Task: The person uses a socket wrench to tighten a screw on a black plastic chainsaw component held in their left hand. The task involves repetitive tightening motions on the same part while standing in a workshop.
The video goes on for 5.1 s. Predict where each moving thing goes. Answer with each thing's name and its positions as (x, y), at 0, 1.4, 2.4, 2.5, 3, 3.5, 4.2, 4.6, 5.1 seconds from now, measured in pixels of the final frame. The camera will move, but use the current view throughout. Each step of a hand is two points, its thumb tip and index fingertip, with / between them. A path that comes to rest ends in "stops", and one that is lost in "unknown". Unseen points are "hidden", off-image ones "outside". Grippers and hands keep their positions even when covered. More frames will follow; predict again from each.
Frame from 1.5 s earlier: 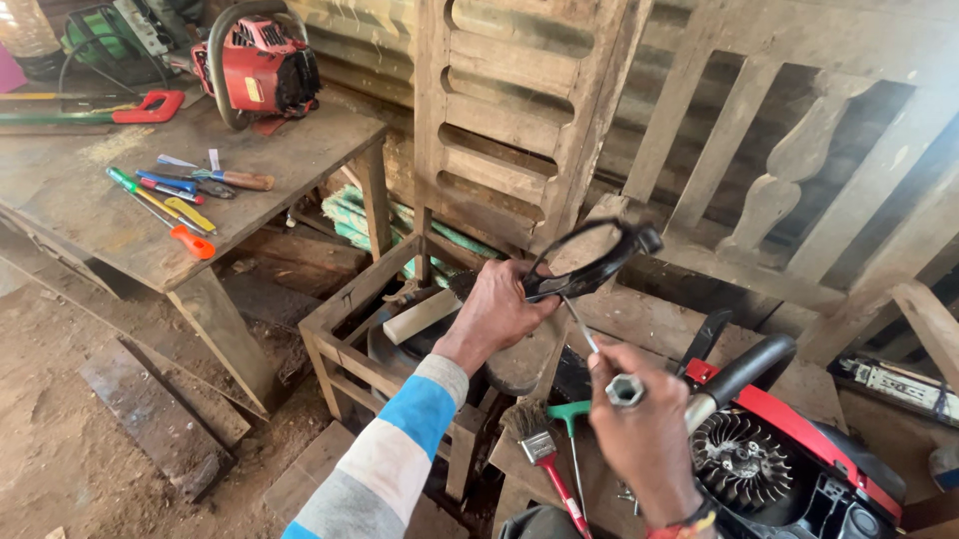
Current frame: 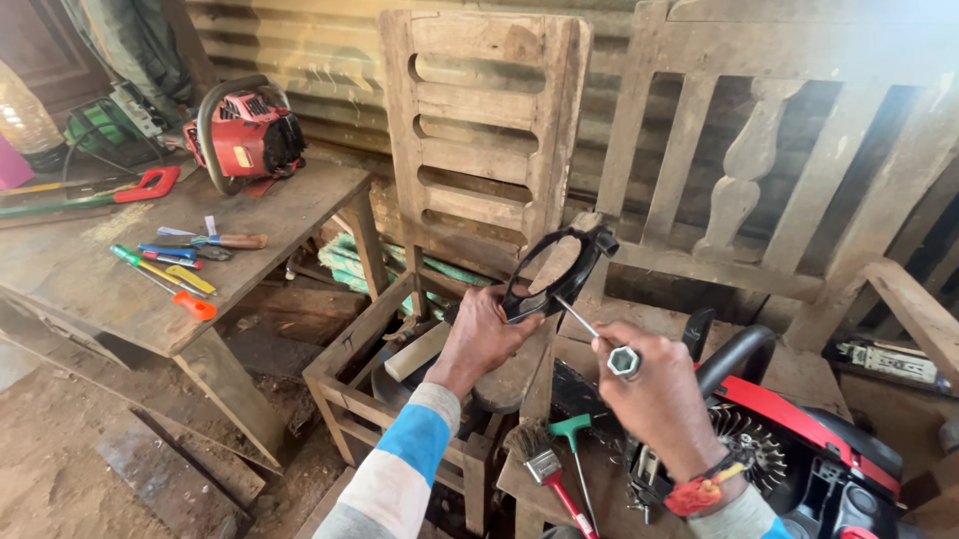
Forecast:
black plastic ring-shaped chainsaw shroud: (556, 274) (553, 270) (552, 272) (555, 269) (553, 272) (556, 272) (560, 256) (571, 254) (622, 281)
metal socket wrench with screwdriver tip: (599, 338) (593, 376) (604, 346) (608, 332) (624, 319) (602, 354) (607, 346) (613, 346) (619, 350)
left hand: (536, 318)/(518, 298) (536, 317)/(519, 301) (538, 323)/(516, 304) (545, 315)/(508, 297) (539, 317)/(514, 294) (541, 319)/(506, 301) (542, 293)/(539, 272) (546, 308)/(544, 274) (561, 305)/(566, 278)
right hand: (598, 344)/(593, 331) (592, 381)/(584, 358) (603, 376)/(595, 361) (608, 345)/(606, 339) (623, 326)/(618, 317) (594, 357)/(594, 349) (604, 355)/(596, 343) (608, 351)/(601, 337) (616, 357)/(610, 338)

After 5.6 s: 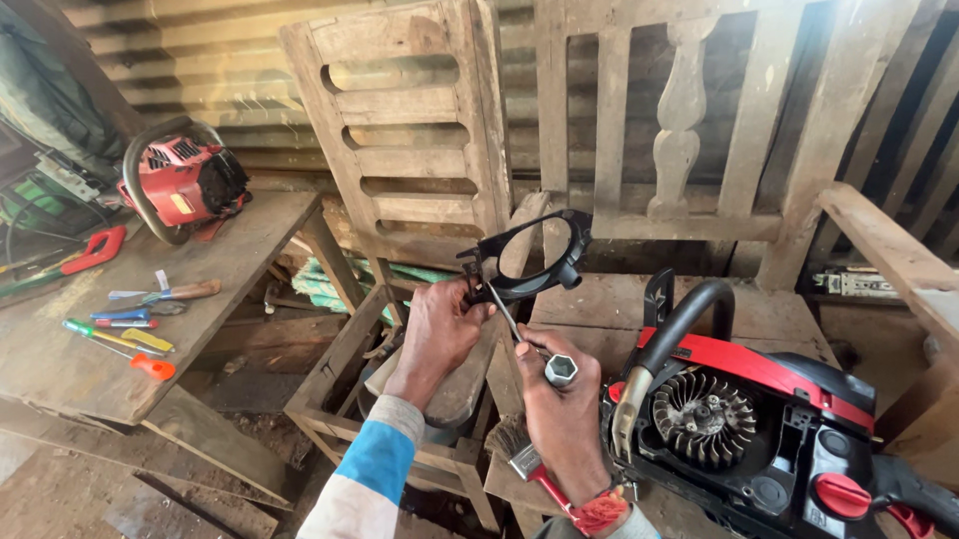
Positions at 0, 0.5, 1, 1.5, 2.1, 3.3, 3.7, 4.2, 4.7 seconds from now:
metal socket wrench with screwdriver tip: (524, 343) (538, 339) (539, 349) (553, 352) (517, 351) (518, 355) (524, 344) (541, 350) (539, 348)
right hand: (519, 343)/(511, 333) (531, 342)/(521, 327) (538, 357)/(530, 345) (547, 347)/(538, 334) (519, 357)/(508, 347) (516, 357)/(509, 348) (524, 355)/(516, 337) (536, 349)/(528, 336) (538, 353)/(528, 344)

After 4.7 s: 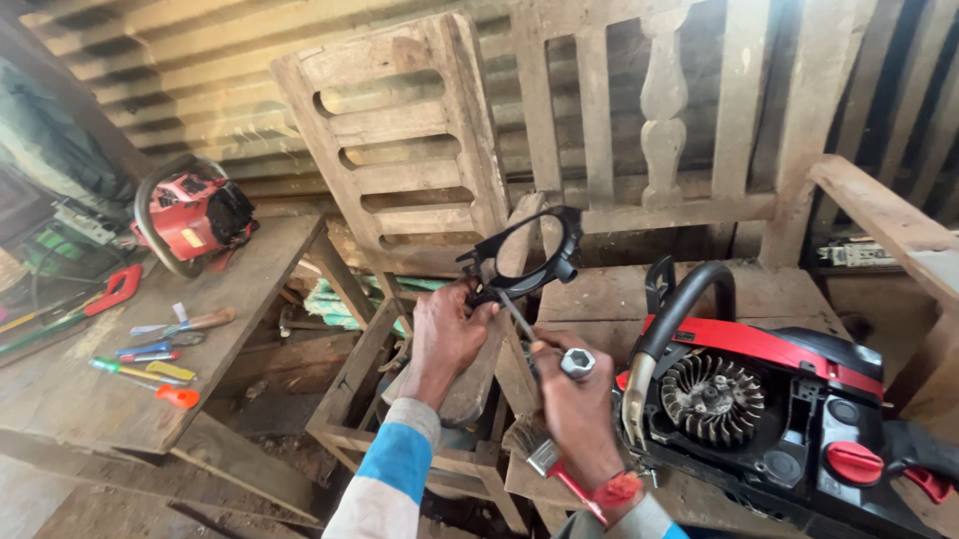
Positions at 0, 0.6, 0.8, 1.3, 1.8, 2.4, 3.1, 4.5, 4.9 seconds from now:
black plastic ring-shaped chainsaw shroud: (523, 255) (517, 254) (514, 252) (504, 258) stops
right hand: (537, 347)/(527, 340) (527, 341)/(515, 331) (546, 332)/(537, 325) (556, 344)/(543, 332) (540, 347)/(529, 341) (540, 338)/(535, 343) (548, 338)/(538, 334) (523, 345)/(517, 331) (545, 346)/(531, 339)

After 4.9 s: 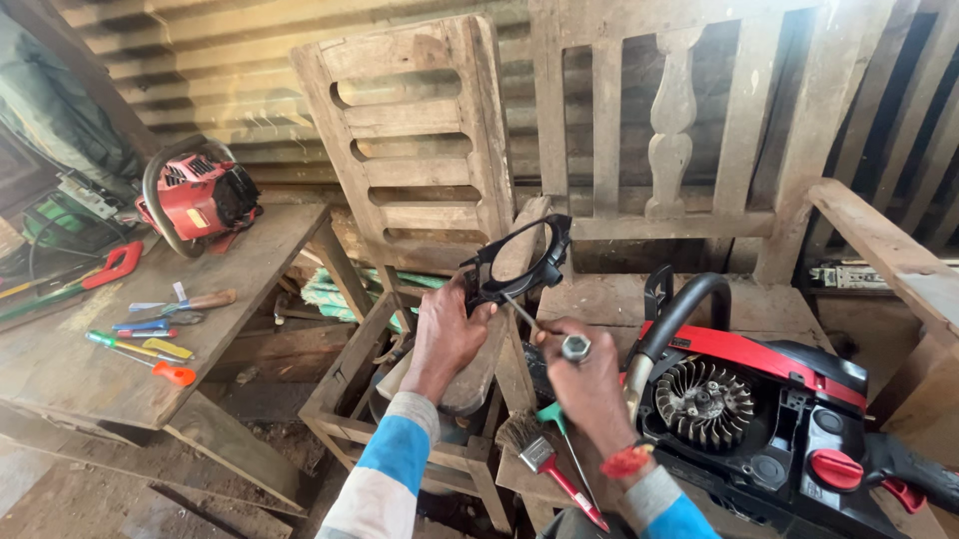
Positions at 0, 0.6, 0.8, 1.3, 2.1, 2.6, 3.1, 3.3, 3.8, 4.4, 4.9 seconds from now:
right hand: (551, 345)/(536, 337) (544, 346)/(535, 331) (549, 352)/(538, 348) (553, 349)/(538, 337) (543, 349)/(531, 332) (544, 343)/(538, 330) (549, 338)/(541, 331) (551, 337)/(543, 328) (552, 333)/(545, 329) (556, 323)/(546, 321) (551, 325)/(546, 320)

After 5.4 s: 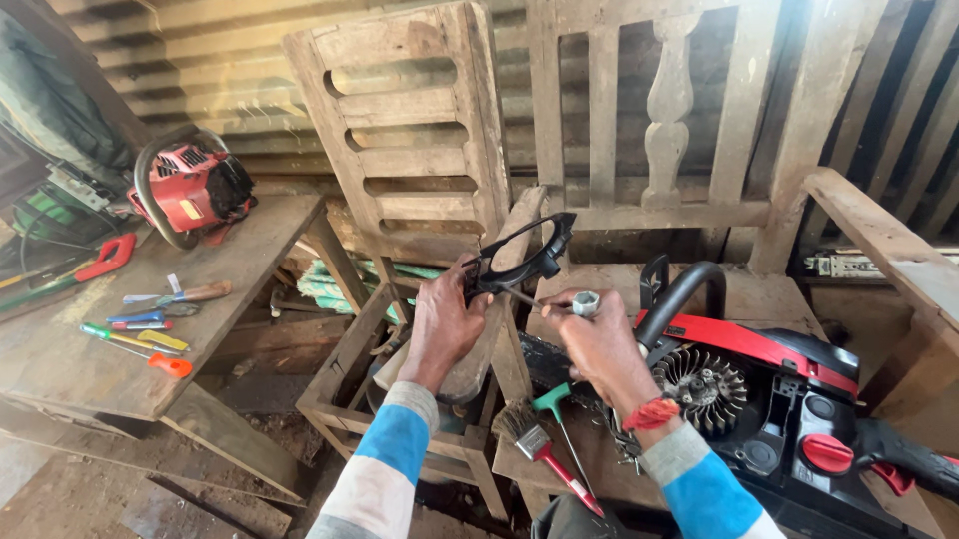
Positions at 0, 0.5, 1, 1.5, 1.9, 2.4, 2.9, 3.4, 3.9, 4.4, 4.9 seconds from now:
black plastic ring-shaped chainsaw shroud: (518, 256) (519, 255) (512, 246) (499, 222) (506, 229) (492, 240) (470, 244) (484, 254) (491, 256) stops
metal socket wrench with screwdriver tip: (545, 307) (550, 305) (550, 308) (558, 330) (544, 293) (572, 305) (579, 260) (592, 275) (593, 271) (588, 274) (592, 265)
left hand: (491, 295)/(483, 262) (489, 295)/(481, 262) (488, 288)/(472, 261) (480, 271)/(455, 244) (486, 272)/(463, 246) (469, 272)/(461, 263) (454, 261)/(443, 275) (455, 260)/(457, 278) (450, 274)/(462, 286) (459, 273)/(462, 285) (471, 281)/(459, 286)
right hand: (553, 313)/(546, 309) (553, 307)/(545, 311) (564, 328)/(549, 319) (560, 340)/(551, 307) (539, 344)/(528, 301) (555, 320)/(574, 287) (592, 283)/(575, 264) (597, 269)/(592, 255) (596, 265)/(592, 253) (592, 269)/(588, 258) (591, 267)/(587, 260)

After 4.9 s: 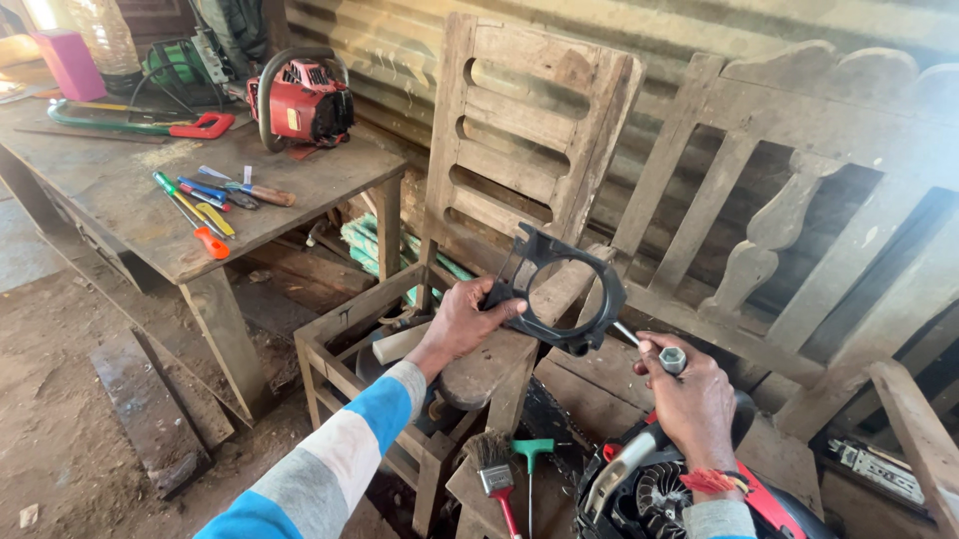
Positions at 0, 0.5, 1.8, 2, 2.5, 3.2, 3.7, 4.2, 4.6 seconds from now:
black plastic ring-shaped chainsaw shroud: (559, 290) (578, 346) (624, 282) (550, 261) (546, 285) (539, 281) (536, 278) stops
metal socket wrench with screwdriver tip: (644, 346) (633, 343) (648, 351) (654, 344) (710, 350) (544, 355) (526, 343) (528, 337) (541, 331)
left hand: (524, 306)/(509, 304) (576, 303)/(553, 302) (593, 324)/(594, 311) (522, 309)/(517, 297) (515, 321)/(512, 312) (510, 329)/(511, 312) (516, 327)/(507, 313) (515, 328)/(495, 324) (514, 322)/(503, 315)
right hand: (644, 347)/(641, 339) (637, 336)/(637, 359) (652, 335)/(640, 327) (659, 335)/(655, 328) (719, 347)/(714, 341) (547, 372)/(550, 362) (520, 381)/(535, 366) (522, 374)/(539, 350) (536, 365)/(550, 346)

